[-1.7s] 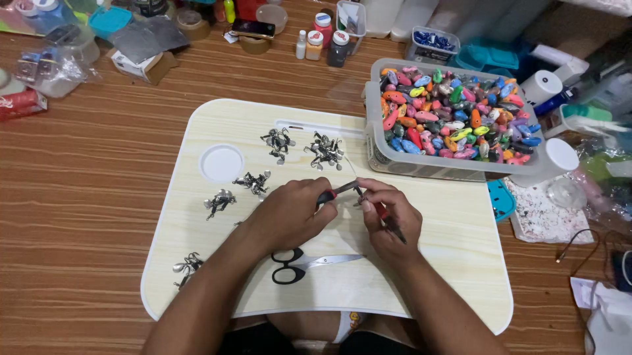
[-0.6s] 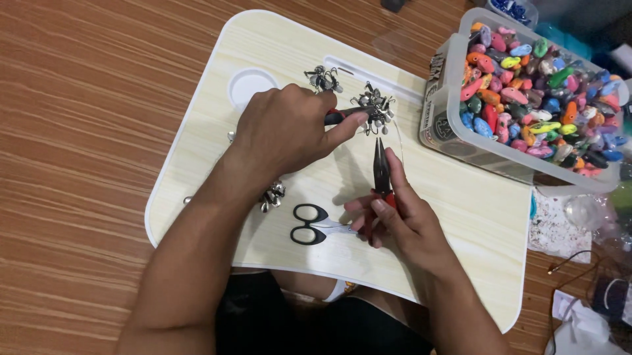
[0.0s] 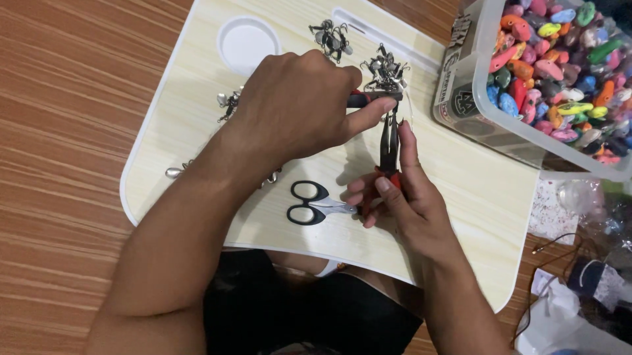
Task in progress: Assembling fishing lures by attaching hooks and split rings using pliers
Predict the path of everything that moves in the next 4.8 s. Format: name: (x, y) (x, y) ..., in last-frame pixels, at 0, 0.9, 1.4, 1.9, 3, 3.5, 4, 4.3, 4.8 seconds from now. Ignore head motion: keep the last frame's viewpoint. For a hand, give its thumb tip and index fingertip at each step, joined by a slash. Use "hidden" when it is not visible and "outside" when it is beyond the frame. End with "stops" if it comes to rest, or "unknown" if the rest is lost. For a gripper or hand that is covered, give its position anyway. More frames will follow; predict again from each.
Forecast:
red-handled needle-nose pliers: (388, 170) (392, 168) (399, 169) (401, 176) (401, 178) (451, 162) (433, 170) (431, 172) (436, 174)
short-jaw pliers with red and black handles: (359, 98) (368, 103) (373, 104) (373, 106) (358, 91) (365, 115) (366, 128) (365, 128) (358, 104)
fishing hook with spinner blade: (395, 106) (399, 116) (406, 111) (408, 113) (399, 102) (392, 135) (389, 151) (388, 150) (389, 123)
left hand: (386, 102)/(336, 92) (391, 107)/(343, 104) (397, 108)/(347, 107) (393, 111)/(354, 106) (382, 96)/(340, 89) (385, 127)/(345, 112) (383, 140)/(349, 123) (383, 139)/(348, 122) (377, 115)/(338, 101)
right hand: (381, 181)/(402, 122) (389, 176)/(409, 121) (393, 177)/(411, 122) (403, 179)/(411, 121) (399, 186)/(423, 123) (435, 168)/(431, 137) (422, 172)/(413, 147) (421, 175)/(413, 152) (420, 188)/(423, 137)

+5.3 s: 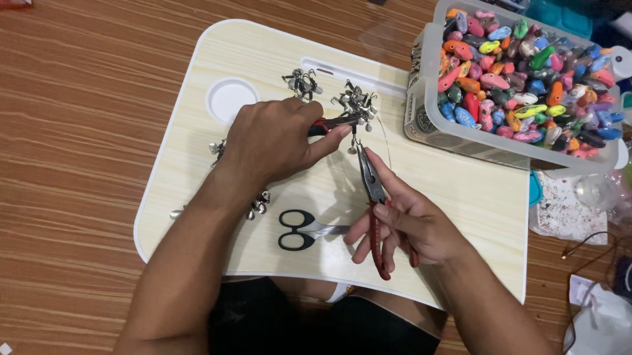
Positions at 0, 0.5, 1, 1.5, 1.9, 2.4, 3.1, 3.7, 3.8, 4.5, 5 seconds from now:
red-handled needle-nose pliers: (377, 199) (379, 195) (383, 194) (396, 195) (419, 177) (443, 169) (439, 154) (441, 159) (445, 160) (433, 181) (427, 184)
short-jaw pliers with red and black handles: (325, 125) (328, 129) (332, 131) (326, 125) (337, 138) (347, 152) (297, 136) stops
fishing hook with spinner blade: (354, 139) (356, 141) (358, 144) (355, 134) (370, 149) (394, 163) (395, 169) (392, 160) (389, 146) (393, 160) (390, 161)
left hand: (342, 128)/(307, 124) (347, 133)/(311, 129) (351, 135)/(314, 127) (345, 126)/(310, 128) (356, 145)/(328, 146) (365, 167)/(342, 149) (378, 161)/(382, 150) (383, 175)/(393, 143) (380, 160)/(400, 133) (390, 169)/(409, 153) (390, 172)/(411, 151)
right hand: (380, 203)/(367, 151) (380, 197)/(366, 148) (370, 209)/(362, 143) (397, 221)/(374, 155) (392, 180)/(400, 146) (413, 166)/(406, 166) (419, 158)/(406, 168) (422, 165)/(418, 150) (429, 167)/(427, 141) (428, 187)/(414, 164) (416, 189)/(404, 169)

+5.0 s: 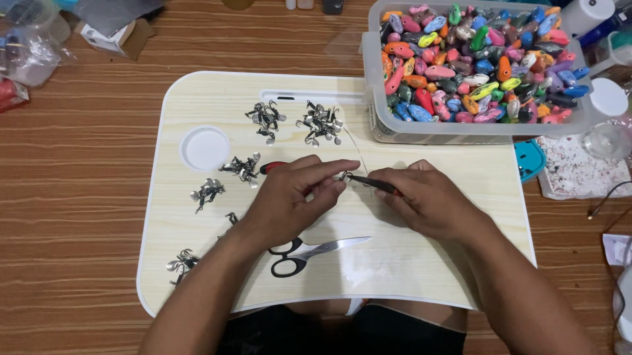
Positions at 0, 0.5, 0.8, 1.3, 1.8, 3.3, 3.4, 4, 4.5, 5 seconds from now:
fishing hook with spinner blade: (345, 177) (336, 182) (333, 175) (349, 188) (343, 189) (336, 188) (336, 188) (336, 189) (340, 196) (326, 183)
left hand: (339, 190)/(354, 166) (336, 193)/(353, 179) (331, 185)/(345, 170) (335, 191)/(343, 181) (333, 186)/(337, 166) (329, 178)/(326, 161) (329, 179)/(327, 161) (333, 177)/(335, 171) (338, 181)/(337, 179) (319, 167)/(322, 162)
right hand: (383, 195)/(366, 179) (375, 202)/(375, 206) (375, 195)/(363, 182) (365, 195)/(357, 179) (352, 195)/(355, 187) (395, 187)/(388, 176) (391, 188)/(387, 176) (393, 186)/(400, 180) (390, 170)/(398, 171) (395, 186)/(394, 170)

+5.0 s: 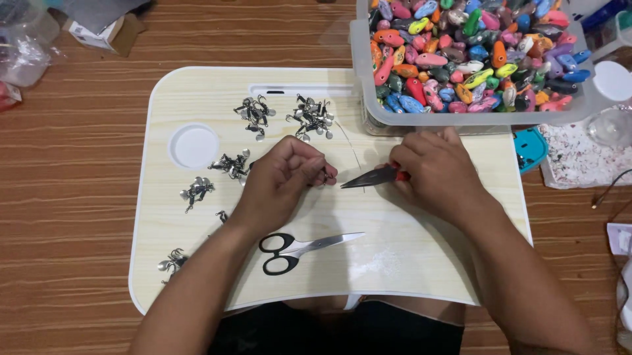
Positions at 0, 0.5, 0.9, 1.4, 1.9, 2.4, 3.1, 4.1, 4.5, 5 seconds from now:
red-handled needle-nose pliers: (394, 174) (409, 170) (408, 155) (398, 164) (393, 171) (387, 172) (386, 174) (388, 197) (394, 196) (409, 182)
short-jaw pliers with red and black handles: (265, 163) (265, 163) (265, 163) (265, 163) (265, 163) (265, 163) (265, 163) (265, 163) (315, 181) (320, 174)
fishing hook with spinner blade: (327, 177) (335, 186) (333, 187) (270, 141) hidden hidden hidden hidden hidden hidden
fishing hook with spinner blade: hidden hidden hidden hidden hidden hidden hidden (352, 180) (354, 178) (363, 167)
left hand: (319, 161)/(322, 155) (333, 171)/(337, 165) (334, 172)/(337, 165) (271, 131)/(267, 128) (230, 123)/(221, 105) (207, 184)/(211, 182) (222, 186)/(215, 188) (343, 199)/(339, 194) (324, 194)/(320, 170) (312, 201)/(302, 165)
right hand: (399, 179)/(397, 162) (399, 183)/(412, 175) (394, 166)/(383, 144) (403, 175)/(390, 155) (401, 184)/(392, 167) (391, 189)/(387, 173) (390, 191)/(387, 174) (356, 197)/(357, 188) (363, 186)/(364, 185) (375, 174)/(377, 178)

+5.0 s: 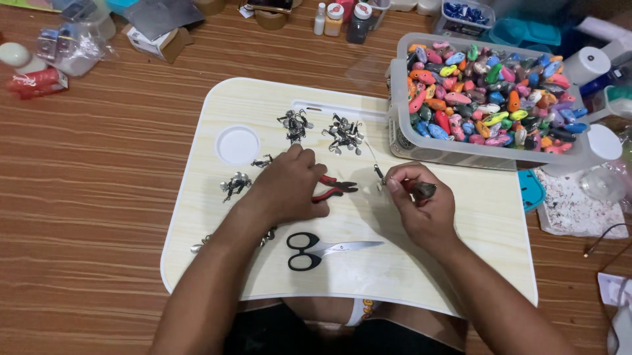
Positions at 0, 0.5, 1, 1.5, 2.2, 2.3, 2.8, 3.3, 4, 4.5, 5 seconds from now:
red-handled needle-nose pliers: (420, 191) (391, 215) (387, 217) (388, 213) (358, 206) (353, 207) (384, 190) (388, 198) (396, 181) (386, 186) (389, 196)
short-jaw pliers with red and black handles: (331, 186) (331, 174) (332, 179) (328, 179) (285, 150) (284, 150) (308, 172) (318, 177) (313, 180) (303, 176) (315, 179)
fishing hook with spinner blade: (380, 176) (371, 183) (368, 185) (363, 186) (325, 155) (325, 155) (347, 183) (351, 189) (352, 194) (346, 187) (352, 193)
left hand: (327, 205)/(320, 172) (321, 192)/(336, 178) (326, 199)/(336, 190) (331, 196)/(327, 192) (309, 155)/(283, 162) (310, 157)/(282, 164) (332, 182)/(306, 180) (337, 187)/(310, 185) (333, 190)/(306, 183) (326, 185)/(299, 182) (334, 189)/(312, 187)
right hand: (391, 183)/(392, 186) (379, 187)/(384, 191) (374, 188)/(378, 194) (371, 188)/(375, 193) (354, 217)/(352, 167) (350, 220)/(350, 170) (354, 209)/(368, 183) (360, 203)/(371, 190) (367, 201)/(377, 180) (361, 205)/(370, 185) (358, 201)/(371, 189)

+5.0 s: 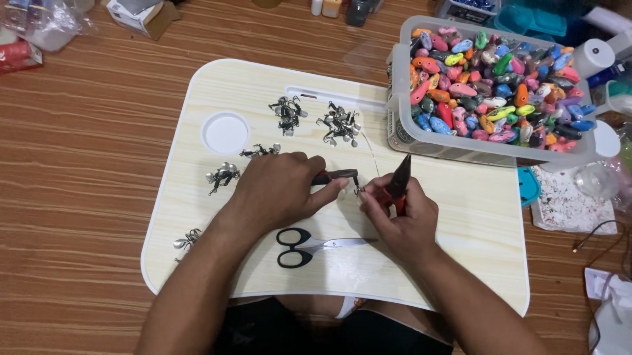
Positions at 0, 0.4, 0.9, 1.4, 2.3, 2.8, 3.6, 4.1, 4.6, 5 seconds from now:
red-handled needle-nose pliers: (397, 191) (395, 186) (394, 194) (392, 197) (383, 188) (382, 198) (358, 191) (344, 196) (352, 196) (358, 200)
short-jaw pliers with red and black handles: (327, 177) (316, 165) (322, 175) (323, 177) (323, 166) (322, 166) (297, 142) (306, 149) (315, 151) (320, 152)
fishing hook with spinner blade: (357, 186) (343, 174) (350, 188) (351, 189) (351, 176) (349, 178) (326, 150) (335, 151) (346, 149) (352, 149)
left hand: (340, 183)/(315, 179) (331, 171)/(304, 170) (337, 181)/(309, 176) (339, 184)/(308, 180) (338, 171)/(310, 170) (336, 171)/(307, 167) (313, 147)/(283, 150) (320, 154)/(292, 156) (331, 155)/(303, 158) (336, 157)/(311, 159)
right hand: (363, 195)/(379, 183) (390, 198)/(381, 171) (402, 204)/(380, 185) (400, 207)/(381, 195) (356, 199)/(354, 175) (351, 198)/(356, 194) (354, 203)/(349, 159) (344, 208)/(347, 157) (354, 201)/(358, 152) (362, 201)/(363, 151)

